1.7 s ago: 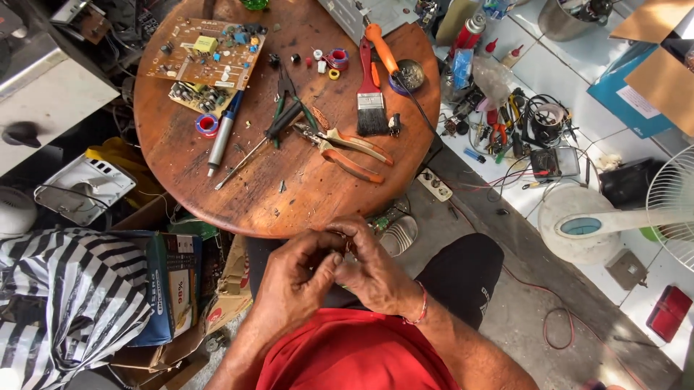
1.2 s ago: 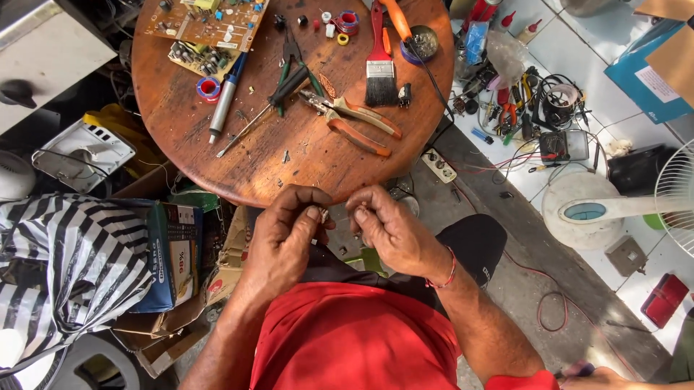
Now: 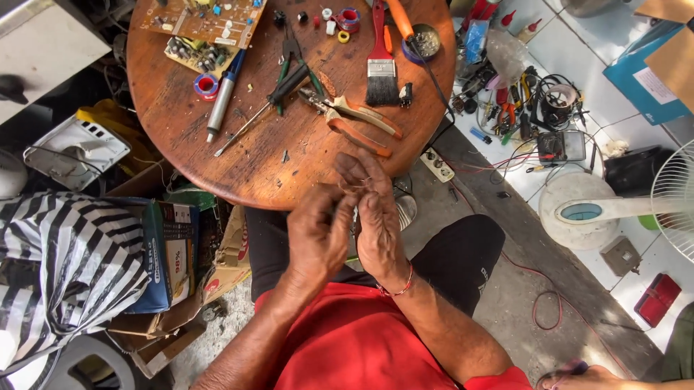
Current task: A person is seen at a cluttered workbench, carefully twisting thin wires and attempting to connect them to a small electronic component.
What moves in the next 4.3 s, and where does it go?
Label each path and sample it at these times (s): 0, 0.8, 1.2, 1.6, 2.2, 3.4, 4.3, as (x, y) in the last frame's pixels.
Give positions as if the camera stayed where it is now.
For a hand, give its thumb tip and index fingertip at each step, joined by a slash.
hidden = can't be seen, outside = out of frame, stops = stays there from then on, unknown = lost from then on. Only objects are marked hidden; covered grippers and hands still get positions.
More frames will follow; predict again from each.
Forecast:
small white ribbed coil bobbin: (356, 212) (330, 197) (338, 200) (319, 191) (335, 200) hidden hidden
thin copper wire: (356, 186) (359, 200) (360, 206) hidden hidden (330, 147) (435, 144)
left hand: (349, 196)/(354, 196) (328, 206)/(332, 189) (340, 209)/(335, 192) (317, 199)/(315, 184) (337, 209)/(334, 193) (303, 191)/(346, 184) (373, 246)/(368, 244)
right hand: (373, 198)/(363, 149) (340, 201)/(333, 190) (339, 208)/(331, 187) (345, 200)/(332, 201) (381, 203)/(368, 194) (332, 151)/(310, 152) (453, 142)/(446, 131)

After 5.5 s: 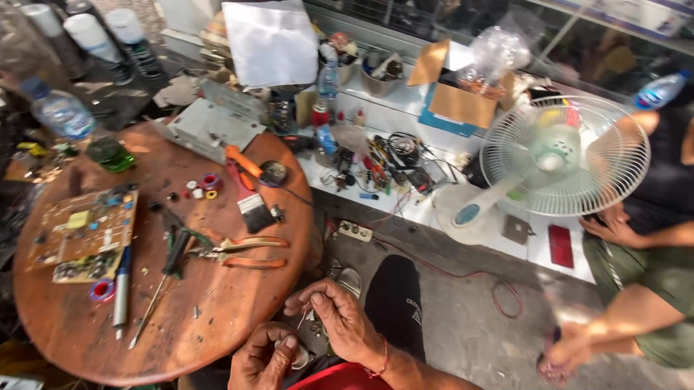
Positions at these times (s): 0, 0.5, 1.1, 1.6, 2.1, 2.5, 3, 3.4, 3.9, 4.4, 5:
small white ribbed coil bobbin: hidden hidden (237, 344) (193, 328) (132, 311) (199, 319) (123, 267) (244, 271) (188, 263) (219, 289) (165, 278)
thin copper wire: (305, 314) hidden hidden hidden hidden hidden hidden hidden (209, 256) hidden hidden
right hand: (313, 296)/(299, 301) (293, 313)/(284, 313) (259, 328)/(248, 331) (254, 327)/(244, 327) (246, 308)/(228, 308) (249, 89)/(222, 84) (258, 318)/(251, 313) (242, 136)/(243, 163) (197, 279)/(167, 246) (220, 227)/(215, 220) (226, 301)/(220, 314)

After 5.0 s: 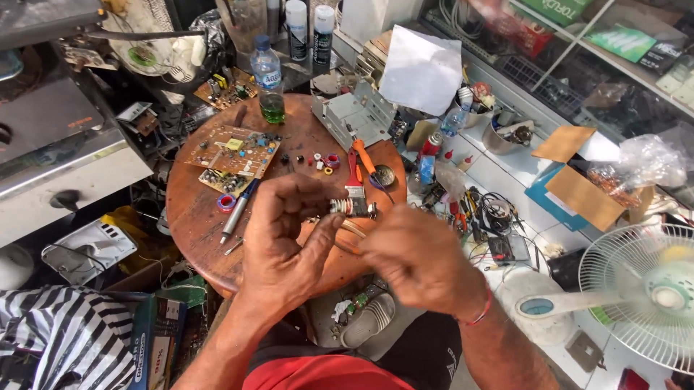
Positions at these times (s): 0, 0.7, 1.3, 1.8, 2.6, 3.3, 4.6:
small white ribbed coil bobbin: (340, 206) (348, 204) (374, 242) (357, 222) (355, 230) (318, 195) (314, 197)
left hand: (338, 219)/(316, 191) (343, 217)/(326, 193) (369, 251)/(365, 223) (354, 229)/(348, 220) (352, 239)/(346, 226) (316, 203)/(306, 190) (313, 205)/(308, 190)
right hand: (368, 246)/(363, 253) (369, 295)/(368, 294) (389, 205)/(379, 198) (378, 232)/(371, 228) (408, 214)/(401, 223) (343, 248)/(352, 256) (335, 277)/(326, 284)

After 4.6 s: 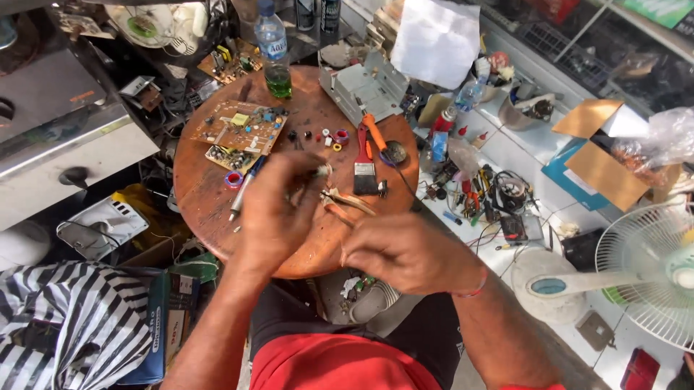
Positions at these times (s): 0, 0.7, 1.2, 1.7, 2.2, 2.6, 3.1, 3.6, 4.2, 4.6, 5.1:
small white ribbed coil bobbin: (324, 171) (364, 226) (362, 210) (359, 203) (359, 196) (346, 199) (343, 187) (341, 182) (330, 190) (328, 191) (334, 193)
left hand: (323, 180)/(317, 164) (365, 232)/(375, 222) (356, 212)/(359, 200) (356, 212)/(356, 202) (358, 221)/(355, 190) (349, 204)/(347, 184) (342, 197)/(342, 184) (340, 190)/(340, 182) (323, 200)/(321, 190) (324, 202)/(320, 192) (333, 205)/(336, 194)
right hand: (347, 255)/(336, 261) (396, 160)/(385, 166) (376, 185)/(357, 171) (358, 219)/(348, 192) (374, 205)/(362, 211) (370, 209)/(359, 218) (367, 217)/(361, 232) (387, 192)/(380, 202) (362, 234)/(350, 240) (351, 252)/(340, 256) (369, 228)/(343, 243)

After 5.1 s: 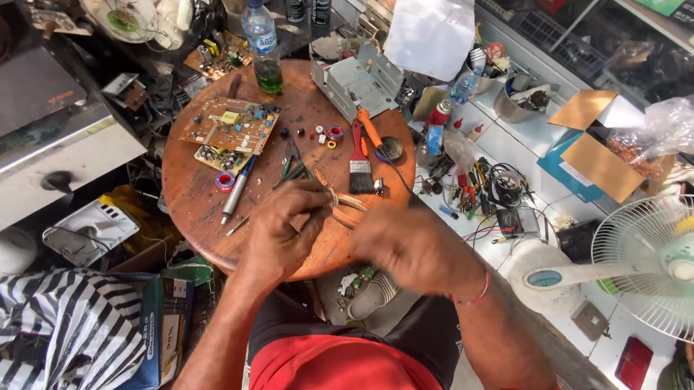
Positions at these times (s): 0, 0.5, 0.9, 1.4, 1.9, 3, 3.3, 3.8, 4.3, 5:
small white ribbed coil bobbin: (330, 198) (356, 228) (343, 204) (346, 205) (334, 198) (327, 196) (353, 229) (331, 218) (342, 215) (340, 211)
thin copper wire: hidden (400, 165) hidden hidden hidden hidden hidden hidden (418, 151) (358, 208)
left hand: (329, 210)/(332, 199) (355, 237)/(356, 229) (340, 214)/(338, 202) (345, 211)/(343, 205) (331, 207)/(331, 197) (320, 208)/(315, 196) (355, 239)/(351, 224) (328, 228)/(328, 212) (344, 222)/(343, 208) (336, 216)/(335, 202)
right hand: (368, 237)/(341, 253) (418, 161)/(397, 165) (341, 222)/(333, 190) (354, 219)/(357, 227) (368, 215)/(363, 225) (352, 265)/(349, 267) (380, 195)/(378, 196) (343, 217)/(340, 225) (427, 151)/(411, 155) (341, 225)/(341, 198)

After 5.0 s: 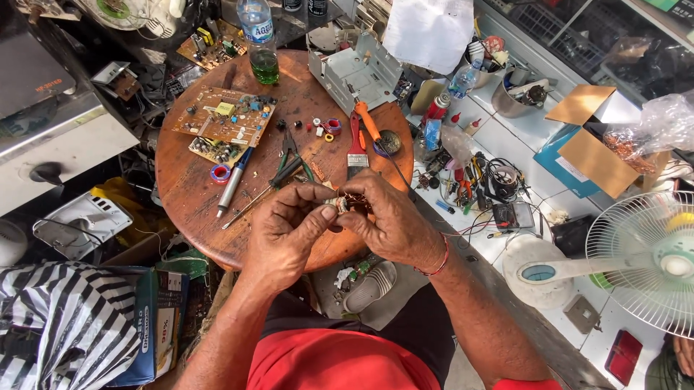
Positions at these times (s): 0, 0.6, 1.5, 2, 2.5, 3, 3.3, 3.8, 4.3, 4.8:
small white ribbed coil bobbin: (338, 205) (338, 203) (335, 212) (333, 198) (340, 210) (360, 220) (360, 222) (359, 225) (338, 205) (358, 242)
thin copper wire: (357, 202) hidden hidden hidden (378, 179) (398, 140) (411, 153) (394, 176) (408, 172) (446, 140)
left hand: (333, 210)/(333, 196) (331, 209)/(333, 198) (331, 220)/(330, 210) (327, 209)/(327, 201) (337, 214)/(338, 208) (353, 230)/(355, 222) (356, 232)/(357, 216) (366, 233)/(362, 213) (341, 205)/(337, 199) (354, 224)/(367, 228)
right hand: (339, 219)/(339, 192) (358, 207)/(349, 210) (364, 191)/(364, 201) (330, 271)/(346, 273) (390, 176)/(380, 182) (407, 150)/(392, 157) (416, 152)/(403, 158) (382, 174)/(377, 169) (400, 175)/(378, 173) (433, 145)/(407, 143)

